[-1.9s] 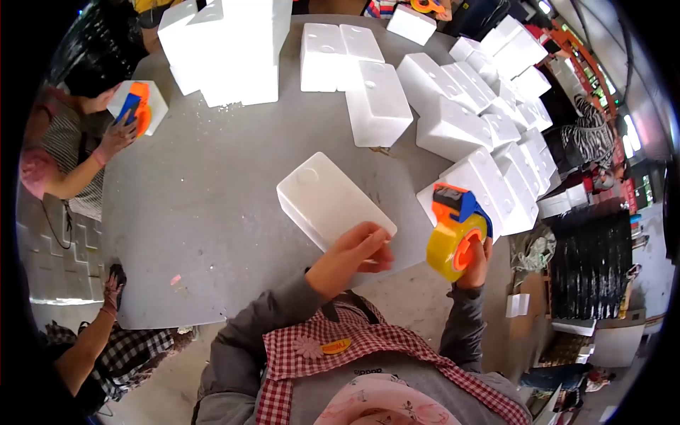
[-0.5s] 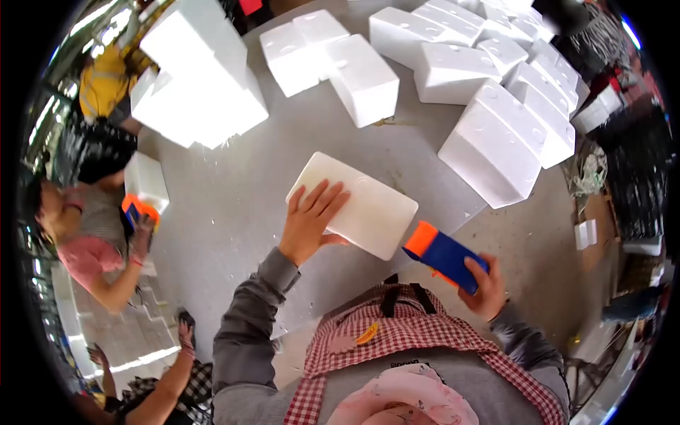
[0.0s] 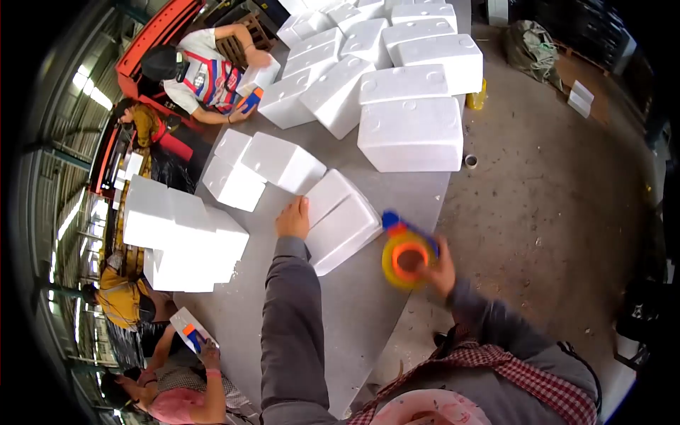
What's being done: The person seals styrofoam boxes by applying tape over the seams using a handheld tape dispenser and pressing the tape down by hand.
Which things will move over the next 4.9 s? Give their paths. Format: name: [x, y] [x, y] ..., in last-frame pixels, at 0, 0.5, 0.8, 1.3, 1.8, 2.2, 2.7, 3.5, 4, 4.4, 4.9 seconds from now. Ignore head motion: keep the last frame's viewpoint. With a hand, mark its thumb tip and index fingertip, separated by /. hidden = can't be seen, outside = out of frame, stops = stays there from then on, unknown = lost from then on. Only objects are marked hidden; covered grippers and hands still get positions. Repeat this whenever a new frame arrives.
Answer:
blue and orange tape dispenser: [408, 251] [400, 312] [395, 309] [364, 372] [344, 323] [328, 303] [326, 299] [406, 300] [393, 313] [408, 295] [405, 241]
white styrofoam box: [338, 221] [324, 271] [326, 291] [325, 291] [311, 287] [311, 287] [316, 287] [322, 286] [326, 286] [324, 287] [328, 224]
left hand: [309, 204]/[303, 198] [336, 285]/[317, 266] [332, 292]/[322, 274] [319, 292]/[315, 278] [305, 309]/[313, 311] [301, 270]/[297, 269] [304, 311]/[297, 256] [292, 298]/[274, 271] [316, 302]/[305, 269] [297, 304]/[285, 278] [299, 203]/[296, 187]
right hand: [413, 262]/[424, 234] [405, 317]/[417, 289] [407, 327]/[415, 297] [380, 373]/[360, 354] [385, 338]/[356, 324] [356, 320]/[328, 298] [358, 320]/[325, 297] [430, 312]/[413, 299] [431, 331]/[398, 318] [433, 311]/[414, 297] [418, 252]/[416, 222]

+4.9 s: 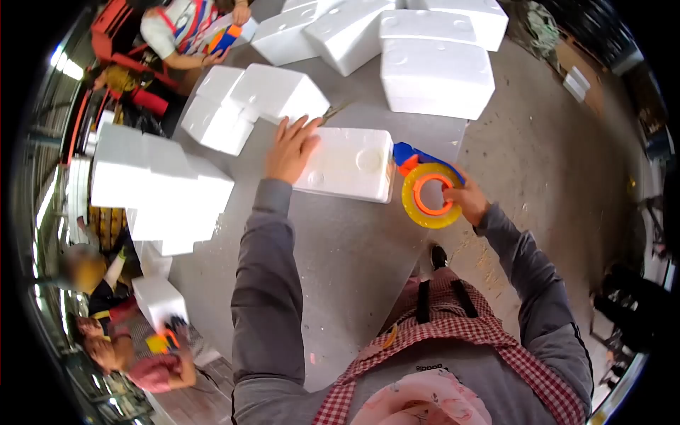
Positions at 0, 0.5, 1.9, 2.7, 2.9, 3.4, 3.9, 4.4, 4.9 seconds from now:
blue and orange tape dispenser: [428, 187] [384, 183] [415, 170] [298, 79] [303, 53] [350, 137] [359, 185] [368, 193] [433, 178]
white styrofoam box: [342, 164] [328, 185] [316, 206] [260, 329] stops
white styrofoam box: [283, 93] [283, 93] [283, 93] [283, 93] [281, 97] [337, 211] [276, 242] [276, 242] [326, 186]
left hand: [308, 138]/[306, 118] [302, 202]/[289, 190] [331, 249]/[309, 237] [266, 214]/[242, 216] [269, 121]/[270, 117] [370, 221]/[365, 219] [277, 219]/[292, 210] [297, 228]/[288, 223] [344, 207]/[310, 174]
right hand: [444, 199]/[439, 167] [394, 193]/[405, 167] [437, 196]/[413, 183] [318, 94]/[303, 86] [321, 54]/[306, 53] [377, 131]/[348, 135] [411, 183]/[363, 155] [419, 192]/[372, 175] [462, 191]/[449, 162]

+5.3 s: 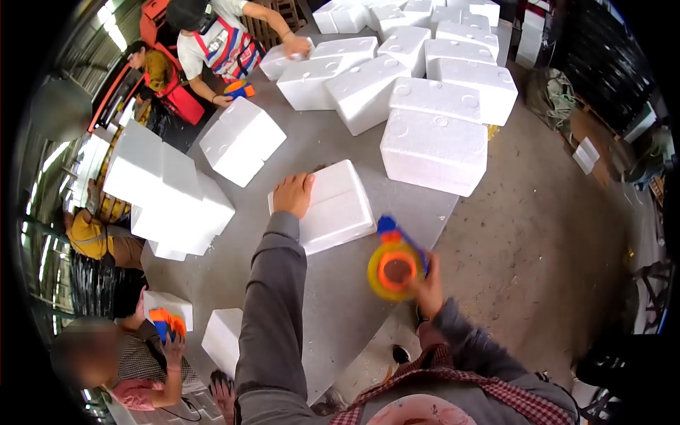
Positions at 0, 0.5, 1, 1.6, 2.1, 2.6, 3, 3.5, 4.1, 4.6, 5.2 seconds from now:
blue and orange tape dispenser: [396, 261] [373, 312] [385, 352] [358, 353] [298, 316] [307, 297] [381, 297] [361, 304] [351, 360] [331, 397] [264, 347]
white styrofoam box: [327, 206] [307, 256] [307, 277] [304, 267] [304, 267] [304, 267] [309, 266] [318, 251] [283, 322] [270, 332] [228, 359]
left hand: [313, 183]/[307, 183] [313, 267]/[294, 243] [325, 279]/[317, 257] [277, 342]/[293, 336] [255, 285]/[265, 286] [258, 256]/[255, 244] [251, 276]/[248, 263] [291, 266]/[269, 251] [293, 316]/[272, 293] [251, 341]/[229, 328] [243, 362]/[223, 365]
right hand: [404, 274]/[417, 246] [373, 327]/[387, 299] [389, 365]/[404, 334] [384, 375]/[370, 354] [339, 342]/[305, 323] [346, 321]/[313, 297] [401, 315]/[400, 287] [372, 320]/[386, 293] [358, 376]/[370, 349] [348, 392]/[331, 373] [281, 344]/[269, 343]

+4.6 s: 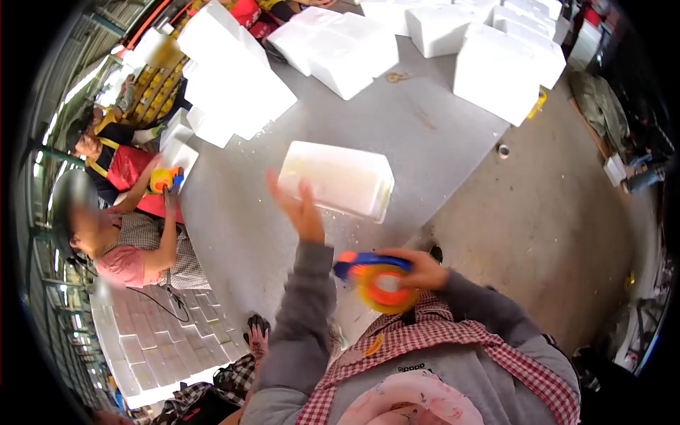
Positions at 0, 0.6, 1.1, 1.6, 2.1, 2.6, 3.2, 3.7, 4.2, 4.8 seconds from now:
blue and orange tape dispenser: [377, 278] [312, 214] [572, 95] [472, 129] [448, 122] [421, 121] [460, 130] [427, 155] [436, 219] [417, 200]
white styrofoam box: [336, 181] [263, 227] [274, 193] [274, 193] [274, 193] hidden hidden hidden hidden hidden
white styrofoam box: [494, 82] [494, 82] [494, 82] [402, 135] [352, 133] [352, 133] [398, 99] [378, 133] [362, 166] [358, 164]
left hand: [312, 186]/[287, 175] [280, 231]/[252, 238] [454, 62]/[436, 62] [368, 139]/[361, 139] [389, 110]/[404, 115] [337, 174]/[325, 172] [388, 90]/[378, 80] [375, 149]/[362, 129] [389, 166]/[382, 143] [359, 184]/[376, 187]
right hand: [399, 273]/[385, 246] [335, 210]/[316, 213] [576, 114]/[565, 96] [494, 138]/[474, 128] [481, 141]/[464, 108] [462, 124]/[427, 105] [476, 146]/[476, 119] [440, 167]/[448, 152] [441, 240]/[452, 213] [444, 231]/[434, 194]

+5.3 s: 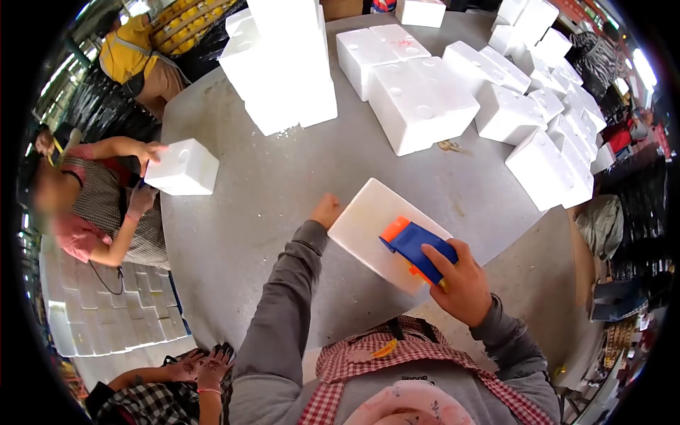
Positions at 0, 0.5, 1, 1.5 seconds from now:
blue and orange tape dispenser: [419, 251] [460, 292] [442, 290] [425, 325]
white styrofoam box: [382, 231] [375, 236] [417, 205] [401, 255]
left hand: [337, 206]/[338, 203] [321, 236]/[316, 220] [405, 201]/[391, 177] [427, 284]/[420, 258]
right hand: [442, 282]/[428, 250] [469, 313]/[476, 289] [443, 298]/[466, 279] [423, 345]/[442, 323]

